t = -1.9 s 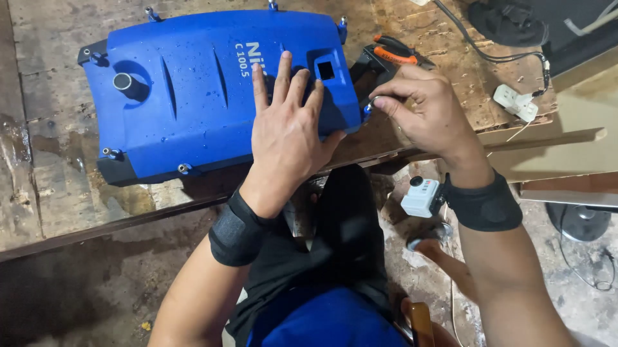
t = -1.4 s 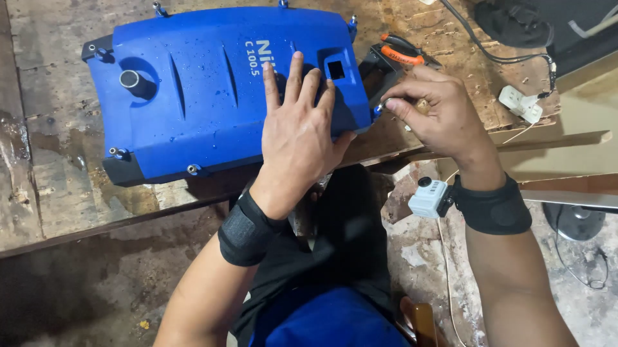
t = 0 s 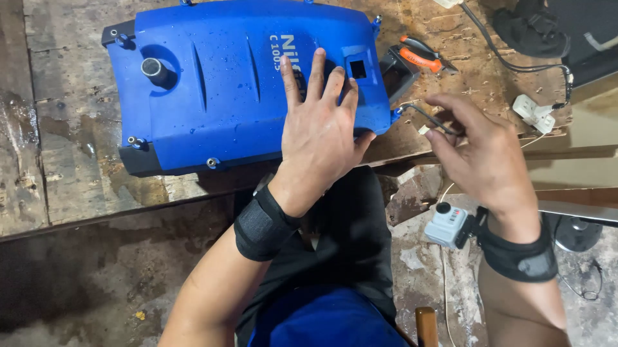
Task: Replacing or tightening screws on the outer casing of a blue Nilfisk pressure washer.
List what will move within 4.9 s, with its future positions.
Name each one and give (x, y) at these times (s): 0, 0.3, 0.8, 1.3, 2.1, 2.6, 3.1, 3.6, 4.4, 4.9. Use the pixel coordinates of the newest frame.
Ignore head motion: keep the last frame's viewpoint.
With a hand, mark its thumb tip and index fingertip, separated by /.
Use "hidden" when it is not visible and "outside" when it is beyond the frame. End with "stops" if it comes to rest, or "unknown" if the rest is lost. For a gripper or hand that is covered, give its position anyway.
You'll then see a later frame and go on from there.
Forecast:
metal hex key: (428, 117) (421, 120) (397, 122) (401, 107) (405, 86) (425, 90) (436, 120) (412, 126) (409, 100) (407, 87)
right hand: (429, 132)/(432, 97) (431, 153)/(427, 129) (395, 151)/(389, 133) (370, 106)/(369, 95) (401, 64)/(398, 52) (442, 82)/(444, 66) (453, 140)/(452, 129) (415, 157)/(414, 141) (369, 95)/(369, 83) (397, 61)/(396, 59)

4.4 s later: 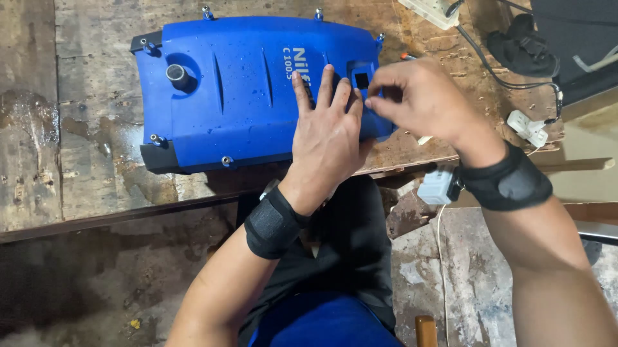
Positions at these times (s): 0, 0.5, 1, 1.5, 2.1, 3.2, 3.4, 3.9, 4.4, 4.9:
metal hex key: (409, 109) (407, 98) (426, 105) (427, 141) hidden (432, 128) (421, 142) (419, 118) (418, 98) (429, 133)
right hand: (372, 104)/(372, 93) (398, 74)/(397, 73) (444, 102)/(445, 94) (435, 158)/(438, 152) (373, 116)/(375, 105) (446, 146)/(447, 140) (422, 163)/(428, 155) (372, 114)/(377, 104) (425, 78)/(427, 84) (443, 150)/(447, 151)

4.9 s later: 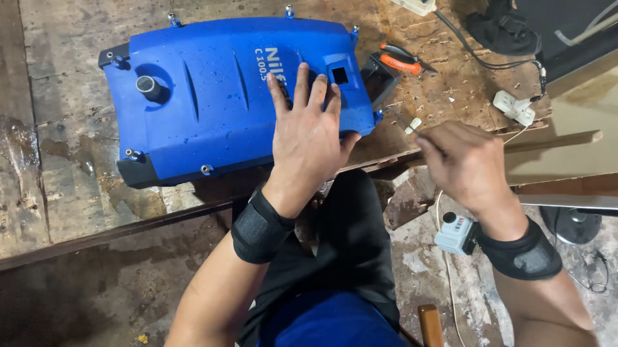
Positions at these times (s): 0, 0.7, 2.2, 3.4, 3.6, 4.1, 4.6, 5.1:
metal hex key: (406, 123) hidden hidden (407, 116) (397, 127) (367, 120) (378, 95) (386, 75)
left hand: (356, 138)/(333, 87) (349, 140)/(331, 84) (351, 135)/(331, 83) (357, 133)/(332, 84) (355, 134)/(332, 83) (354, 132)/(330, 82) (355, 134)/(332, 81) (353, 120)/(332, 66)
right hand: (420, 139)/(424, 140) (346, 102)/(349, 92) (348, 117)/(354, 110) (416, 128)/(423, 126) (402, 146)/(408, 144) (357, 133)/(369, 111) (344, 104)/(350, 85) (368, 46)/(367, 43)

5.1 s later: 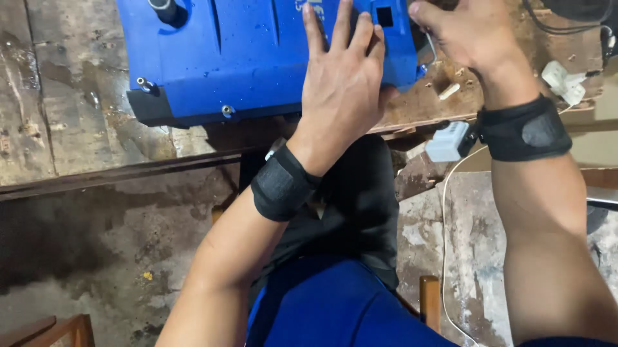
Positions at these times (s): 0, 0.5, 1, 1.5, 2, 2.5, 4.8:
blue Nilfisk pressure washer: (270, 40) (270, 40) (270, 40) (274, 45) (275, 44) (273, 33) (282, 25)
metal hex key: (431, 46) (433, 56) (441, 60) (448, 46) (436, 59) (441, 49) hidden
left hand: (390, 93)/(377, 26) (390, 105)/(374, 44) (391, 105)/(375, 43) (394, 97)/(377, 41) (399, 94)/(380, 43) (398, 91)/(381, 43) (424, 27)/outside
right hand: (416, 9)/(415, 6) (435, 26)/(432, 41) (456, 33)/(448, 46) (457, 54)/(466, 16) (448, 51)/(442, 39) (446, 47)/(439, 31) outside

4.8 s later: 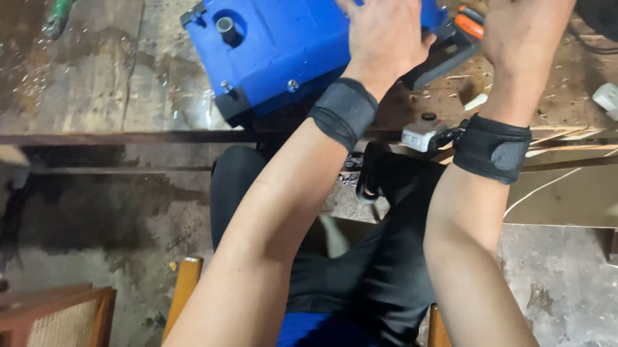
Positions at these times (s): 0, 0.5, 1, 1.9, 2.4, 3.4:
blue Nilfisk pressure washer: (304, 37) (317, 49) (308, 45) (299, 37) (300, 26) (306, 66)
metal hex key: hidden (461, 20) (456, 9) (427, 7) (413, 6) (379, 33)
left hand: (424, 36)/outside (359, 94)/(350, 44) (351, 66)/(342, 26) (347, 71)/(341, 21) (330, 73)/(325, 21) (319, 67)/(325, 26)
right hand: outside (471, 17)/outside (447, 23)/(445, 11) outside/(412, 2) (412, 17)/(415, 15) (383, 38)/(378, 21)

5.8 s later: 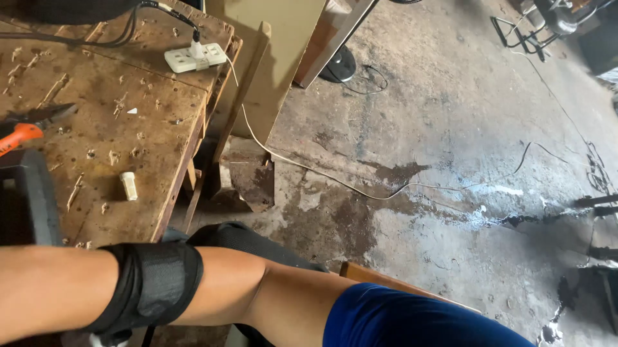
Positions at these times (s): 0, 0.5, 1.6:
right hand: (40, 214)/(17, 198) outside outside

